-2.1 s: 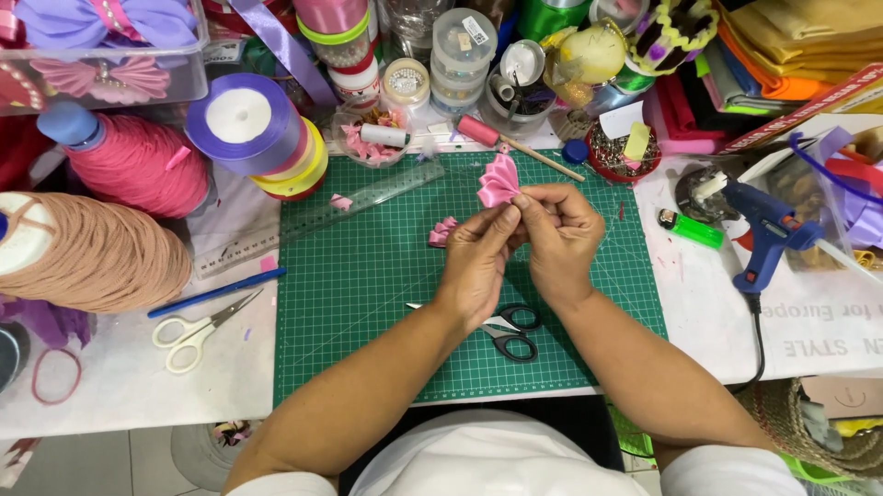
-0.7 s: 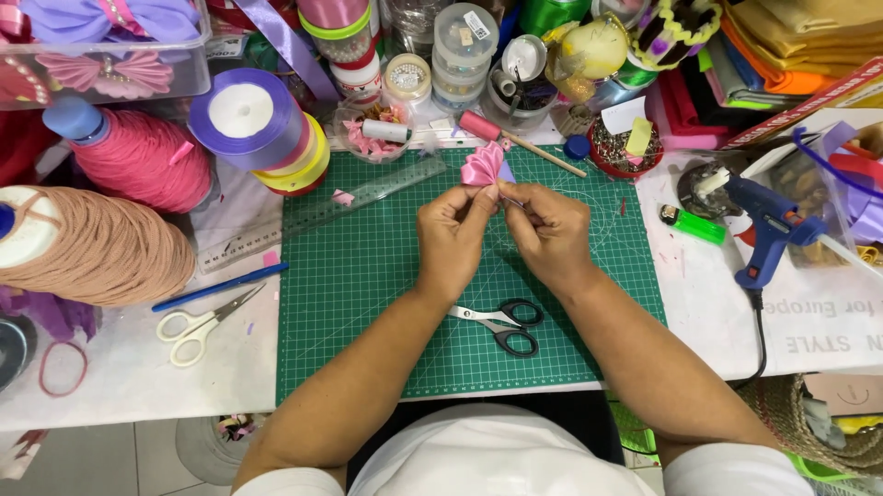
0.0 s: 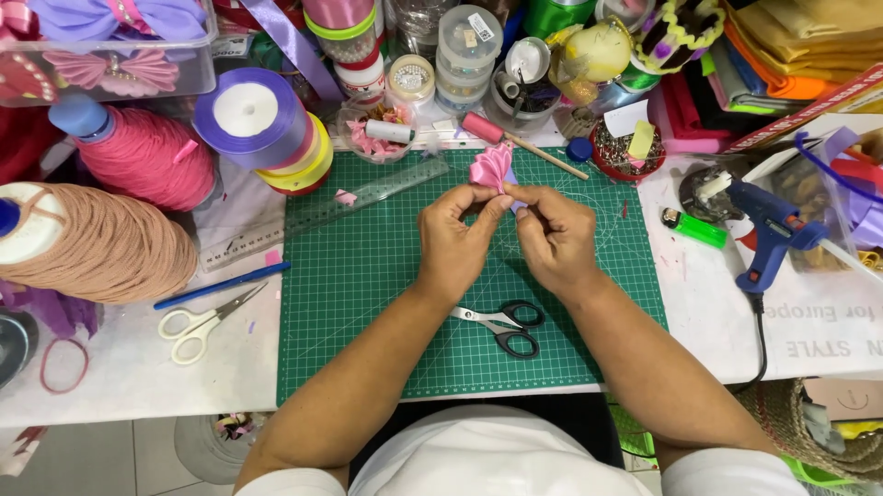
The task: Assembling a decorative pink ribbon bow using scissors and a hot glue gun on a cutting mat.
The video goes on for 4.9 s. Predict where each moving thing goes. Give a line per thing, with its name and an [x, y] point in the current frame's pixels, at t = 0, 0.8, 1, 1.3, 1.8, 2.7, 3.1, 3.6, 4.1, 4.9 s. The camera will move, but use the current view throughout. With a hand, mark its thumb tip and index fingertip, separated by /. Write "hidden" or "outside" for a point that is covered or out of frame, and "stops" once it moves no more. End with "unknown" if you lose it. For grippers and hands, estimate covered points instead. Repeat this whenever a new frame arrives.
pleated pink satin ribbon piece: [491, 169] [508, 174] [513, 177] [513, 177] [516, 178] [553, 269] [502, 172] [521, 187] [543, 265] [496, 164]
needle with white thread: hidden hidden hidden [515, 207] [522, 204] [527, 253] [530, 200] [538, 207] [535, 203] [531, 195]
left hand: [504, 196]/[504, 193] [509, 200]/[509, 205] [510, 201]/[512, 205] [512, 200]/[515, 205] [518, 200]/[522, 210] [533, 283]/[528, 291] [499, 198]/[500, 206] [516, 218]/[513, 229] [525, 285]/[523, 292] [496, 190]/[495, 195]
right hand: [523, 207]/[502, 190] [524, 196]/[514, 191] [524, 194]/[517, 191] [526, 194]/[518, 194] [526, 197]/[529, 194] [521, 243]/[517, 241] [543, 204]/[545, 192] [536, 203]/[537, 197] [511, 244]/[507, 244] [540, 194]/[540, 191]

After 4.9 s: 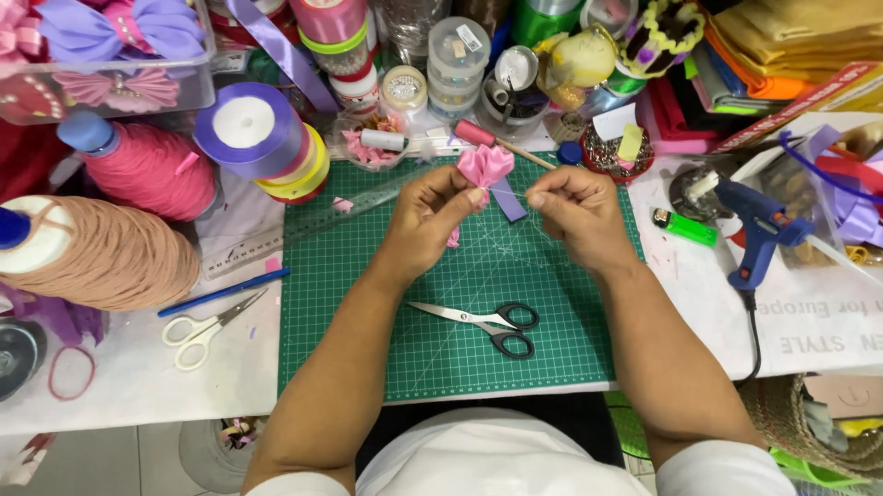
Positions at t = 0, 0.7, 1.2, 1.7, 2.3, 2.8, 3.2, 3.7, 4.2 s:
pleated pink satin ribbon piece: [484, 167] [298, 109] hidden hidden [521, 166] [515, 174] stops
needle with white thread: [521, 197] [488, 139] [433, 169] [612, 154] [524, 201] [517, 205] stops
left hand: [485, 192]/[484, 197] [312, 136]/[314, 124] outside/[1, 215] [39, 248]/[62, 265] [519, 190]/[521, 198] [513, 199]/[515, 209] [514, 203]/[515, 216] [504, 202]/[507, 212] [511, 206]/[510, 215]
right hand: [529, 196]/[530, 192] [639, 148]/[642, 153] [656, 149]/[660, 156] [660, 138]/[670, 142] [531, 194]/[530, 184] [520, 202]/[518, 196] [520, 203]/[519, 200] [519, 207]/[522, 204] [524, 199]/[526, 194]

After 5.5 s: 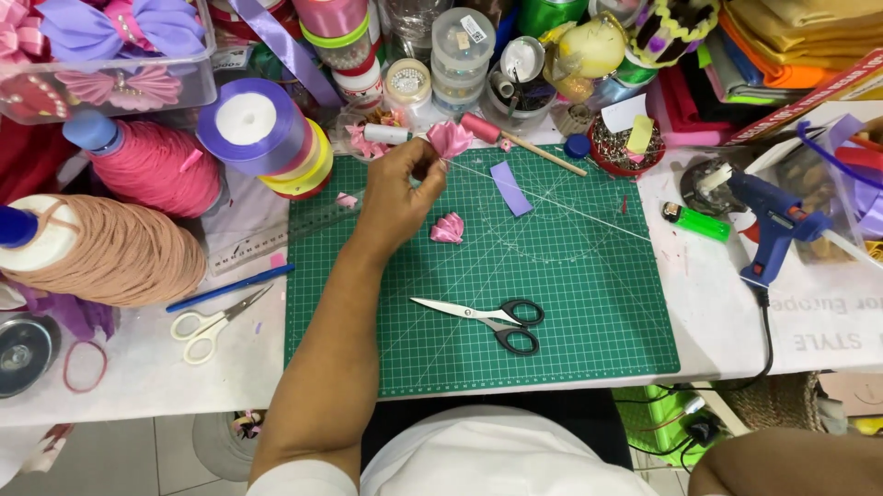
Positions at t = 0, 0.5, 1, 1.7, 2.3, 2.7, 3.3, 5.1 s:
pleated pink satin ribbon piece: [447, 139] [426, 130] [428, 125] [497, 164] [506, 174] [506, 176] [511, 180] [444, 132]
needle with white thread: hidden hidden [589, 215] [508, 245] [511, 248] [512, 250] [517, 250] hidden
left hand: [442, 168]/[441, 174] [421, 152]/[422, 160] [426, 151]/[433, 161] [497, 192]/[499, 201] [499, 200]/[502, 206] [499, 201]/[500, 210] [502, 205]/[505, 216] [441, 156]/[443, 173]

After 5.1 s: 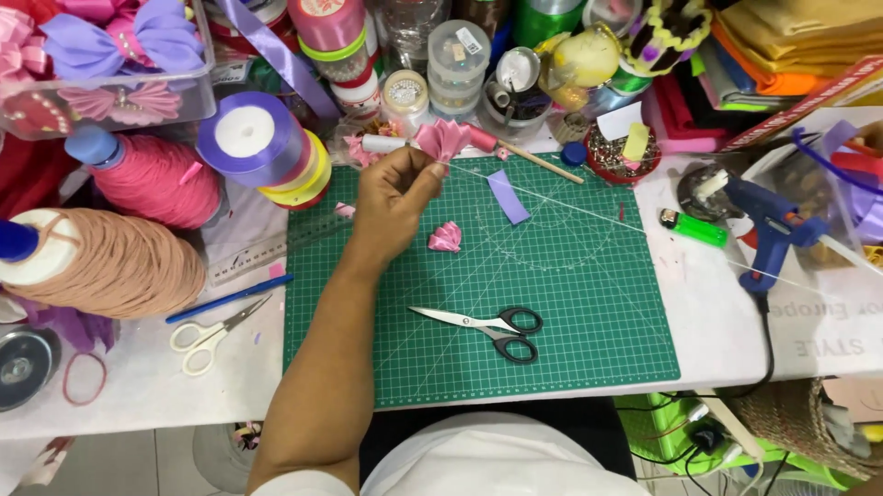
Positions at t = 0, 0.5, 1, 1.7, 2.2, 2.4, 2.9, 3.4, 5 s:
pleated pink satin ribbon piece: [443, 141] [454, 144] [494, 169] [505, 182] [510, 191] [513, 193] [518, 194] [522, 200] [403, 146]
needle with white thread: hidden [595, 255] [503, 248] [510, 249] [510, 248] [511, 251] [514, 251] hidden hidden
left hand: [440, 165]/[442, 181] [459, 171]/[460, 188] [499, 196]/[498, 203] [500, 207]/[502, 216] [504, 218]/[505, 225] [505, 221]/[507, 228] [507, 219]/[507, 228] [512, 231]/[500, 239] [398, 172]/[397, 174]

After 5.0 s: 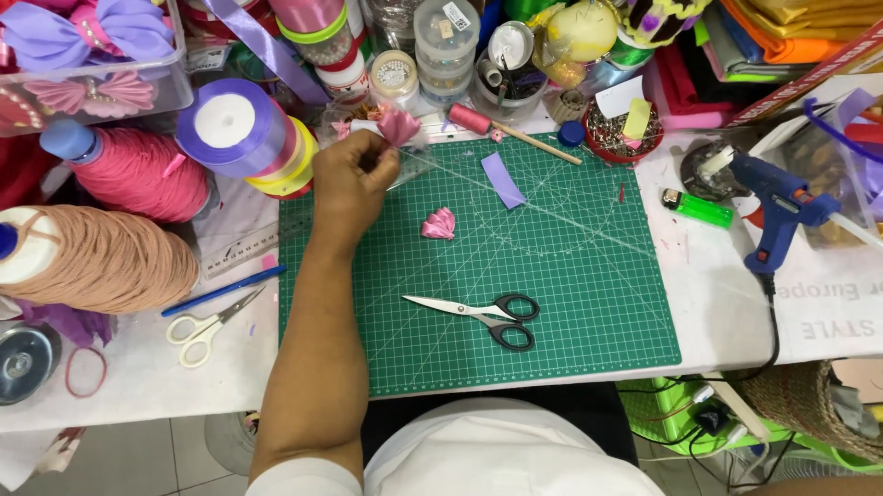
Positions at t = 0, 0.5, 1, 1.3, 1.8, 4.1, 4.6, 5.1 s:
pleated pink satin ribbon piece: [397, 127] [482, 157] [504, 172] [504, 173] [505, 180] [430, 143] [411, 134] [441, 132]
needle with white thread: hidden [547, 221] [502, 236] [501, 237] [502, 237] hidden hidden [573, 237]
left hand: [393, 154]/[392, 157] [481, 187]/[480, 189] [500, 202]/[501, 203] [499, 201]/[501, 204] [500, 209]/[501, 214] [418, 169]/[420, 177] [399, 164]/[400, 170] [437, 160]/[438, 163]

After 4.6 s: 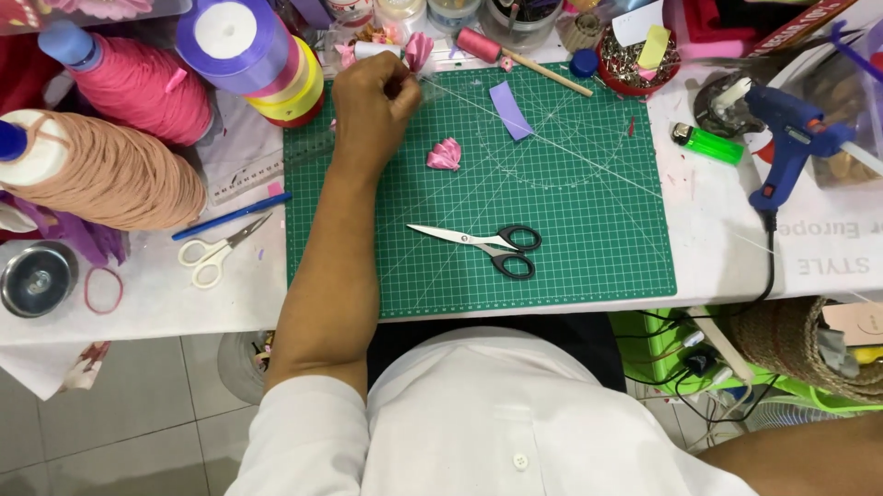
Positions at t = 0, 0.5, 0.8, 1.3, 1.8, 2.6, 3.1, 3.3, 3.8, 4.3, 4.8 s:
pleated pink satin ribbon piece: [417, 54] [449, 52] [474, 67] [474, 67] [505, 91] [511, 101] [535, 112] [548, 123] [508, 125] [475, 99] [501, 123]
black-handled scissors: [484, 242] [484, 242] [484, 242] [509, 240] [547, 198] [540, 191] [630, 100] [595, 92] [560, 95] [534, 194] [531, 191]
needle with white thread: hidden [582, 172] [533, 159] [579, 169] stops
left hand: [404, 88]/[405, 94] [443, 83]/[445, 86] [471, 98]/[468, 99] [469, 101]/[464, 95] [484, 108]/[483, 94] [488, 119]/[490, 99] [502, 128]/[512, 93] [531, 153]/[538, 116] [509, 144]/[520, 100] [490, 110]/[488, 79] [520, 130]/[516, 131]

